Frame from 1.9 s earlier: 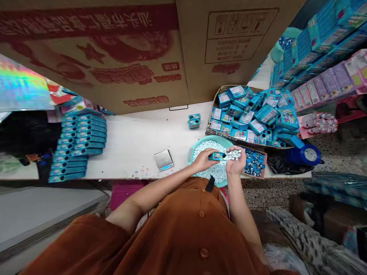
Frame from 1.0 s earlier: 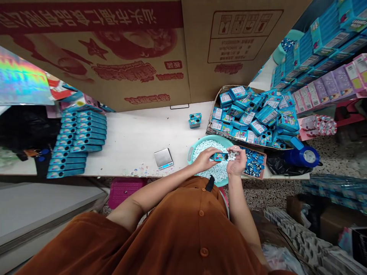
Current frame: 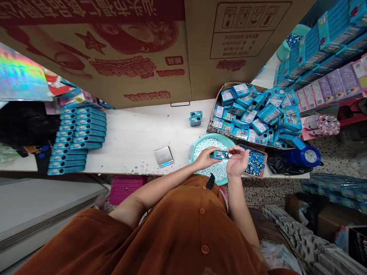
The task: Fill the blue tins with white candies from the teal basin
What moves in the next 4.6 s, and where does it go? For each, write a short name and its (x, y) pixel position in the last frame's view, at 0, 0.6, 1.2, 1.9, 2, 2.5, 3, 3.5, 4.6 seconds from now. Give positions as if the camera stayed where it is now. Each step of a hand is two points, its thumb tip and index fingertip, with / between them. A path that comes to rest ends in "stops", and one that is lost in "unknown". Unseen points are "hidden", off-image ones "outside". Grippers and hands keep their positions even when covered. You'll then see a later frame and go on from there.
blue candy tin: (221, 154) (211, 156) (202, 152) (212, 164) (214, 165) (223, 160) (220, 162) (216, 166) (211, 167)
handful of white candies: hidden hidden hidden (229, 161) (230, 162) (236, 157) (234, 160) hidden hidden
left hand: (222, 161)/(224, 150) (212, 161)/(213, 153) (204, 156)/(201, 147) (212, 168)/(213, 159) (215, 169)/(216, 160) (225, 165)/(224, 156) (222, 169)/(222, 159) (216, 172)/(217, 162) (210, 173)/(211, 163)
right hand: (249, 150)/(235, 150) (226, 154)/(225, 155) (209, 159)/(210, 160) (237, 153)/(232, 156) (239, 155)/(233, 159) (245, 150)/(235, 151) (242, 155)/(234, 154) (238, 161)/(228, 163) (231, 169)/(228, 164)

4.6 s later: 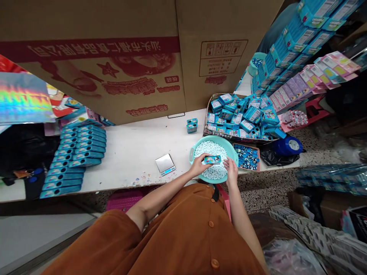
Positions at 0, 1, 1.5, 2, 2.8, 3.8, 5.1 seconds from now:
blue candy tin: (212, 160) (201, 160) (211, 165) (215, 165) (216, 163) (218, 162) (190, 129)
left hand: (213, 164)/(212, 156) (203, 164)/(202, 157) (210, 169)/(211, 161) (214, 170)/(217, 162) (214, 167)/(217, 158) (218, 168)/(217, 160) (191, 132)/(187, 125)
right hand: (230, 159)/(227, 157) (212, 160)/(213, 163) (233, 153)/(231, 156) (235, 153)/(230, 157) (231, 151)/(225, 155) (237, 148)/(234, 153) (221, 161)/(220, 164)

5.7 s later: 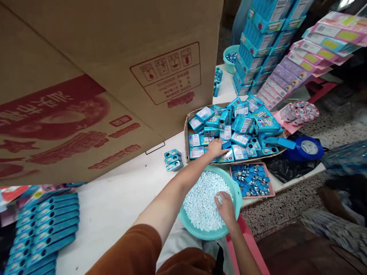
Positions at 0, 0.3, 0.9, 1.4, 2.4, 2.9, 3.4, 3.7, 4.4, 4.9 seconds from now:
blue candy tin: hidden hidden (225, 135) (198, 155) (177, 216) (192, 224) (200, 227) (201, 223) (202, 221) (202, 220)
handful of white candies: hidden hidden hidden hidden (210, 202) (219, 215) (213, 223) (214, 221) (212, 226) hidden
left hand: (228, 150)/(221, 142) (225, 148)/(224, 141) (222, 148)/(226, 142) (197, 166)/(192, 156) (183, 227)/(179, 206) (191, 233)/(192, 218) (194, 235)/(202, 218) (200, 232)/(202, 216) (200, 231)/(203, 215) (203, 231)/(203, 214)
right hand: (216, 197)/(216, 196) (219, 199)/(217, 196) (214, 202)/(216, 191) (213, 190)/(217, 183) (209, 191)/(208, 195) (222, 203)/(221, 207) (220, 209)/(217, 216) (220, 208)/(217, 215) (223, 210)/(216, 222) (222, 211)/(213, 221)

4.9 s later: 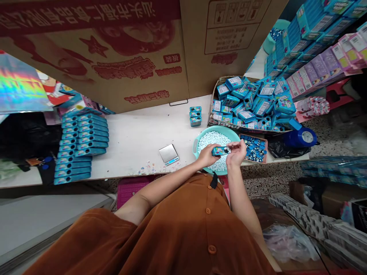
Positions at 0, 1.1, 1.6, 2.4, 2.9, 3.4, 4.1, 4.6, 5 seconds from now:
blue candy tin: (220, 151) (223, 150) (204, 154) (207, 154) (216, 156) (218, 153) (220, 152) (221, 152) (222, 150)
handful of white candies: hidden hidden hidden (223, 153) (232, 150) (234, 149) (236, 148) stops
left hand: (219, 157)/(222, 148) (223, 154)/(223, 146) (208, 157)/(206, 150) (209, 158)/(208, 150) (211, 159)/(217, 152) (217, 158)/(220, 150) (221, 157)/(222, 149) stops
right hand: (243, 141)/(235, 146) (248, 141)/(239, 144) (219, 140)/(220, 136) (226, 145)/(222, 147) (242, 143)/(236, 146) (247, 140)/(238, 145) (249, 140)/(239, 144) (250, 137)/(240, 144) (252, 137)/(242, 144)

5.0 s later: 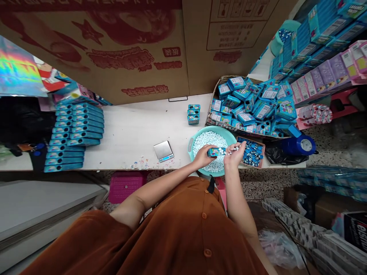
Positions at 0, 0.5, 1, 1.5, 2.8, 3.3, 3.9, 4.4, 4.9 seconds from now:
blue candy tin: (217, 152) (213, 150) (213, 152) (183, 125) (193, 123) stops
blue candy tin: hidden hidden hidden hidden (249, 120) (214, 136) (197, 150) (198, 147) (207, 155)
handful of white candies: (232, 150) hidden hidden hidden hidden hidden hidden hidden (222, 155)
left hand: (216, 157)/(218, 149) (213, 155)/(214, 147) (213, 154)/(215, 147) (187, 129)/(182, 122) (260, 116)/(252, 117) (217, 132)/(212, 132) (200, 148)/(196, 147) (200, 151)/(198, 144) (205, 159)/(210, 152)
right hand: (248, 141)/(237, 147) (241, 146)/(235, 149) (233, 150)/(227, 150) (227, 150)/(223, 151) (221, 147)/(224, 142) (216, 145)/(216, 143) (214, 147)/(212, 147) (216, 145)/(211, 147) (230, 148)/(227, 150)

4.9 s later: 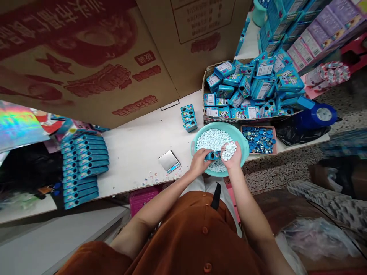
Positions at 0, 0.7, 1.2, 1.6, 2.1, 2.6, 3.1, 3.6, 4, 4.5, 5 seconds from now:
blue candy tin: (213, 156) (220, 153) (222, 151) (221, 152) (221, 150) (222, 150) (222, 152) (223, 153) (221, 151) stops
left hand: (212, 160)/(215, 151) (221, 158)/(224, 149) (223, 156)/(225, 147) (223, 156)/(224, 147) (222, 155)/(224, 145) (225, 154)/(227, 145) (225, 156)/(225, 146) (226, 157)/(227, 147) (223, 155)/(227, 146) (227, 153)/(225, 143) (224, 154)/(222, 145)
right hand: (235, 141)/(232, 145) (240, 139)/(236, 143) (244, 137)/(237, 143) (243, 136)/(235, 144) (241, 133)/(234, 140) (244, 134)/(237, 140) (243, 135)/(233, 143) (246, 135)/(237, 142) (244, 134)/(235, 141) (242, 140)/(227, 143) (231, 159)/(224, 153)

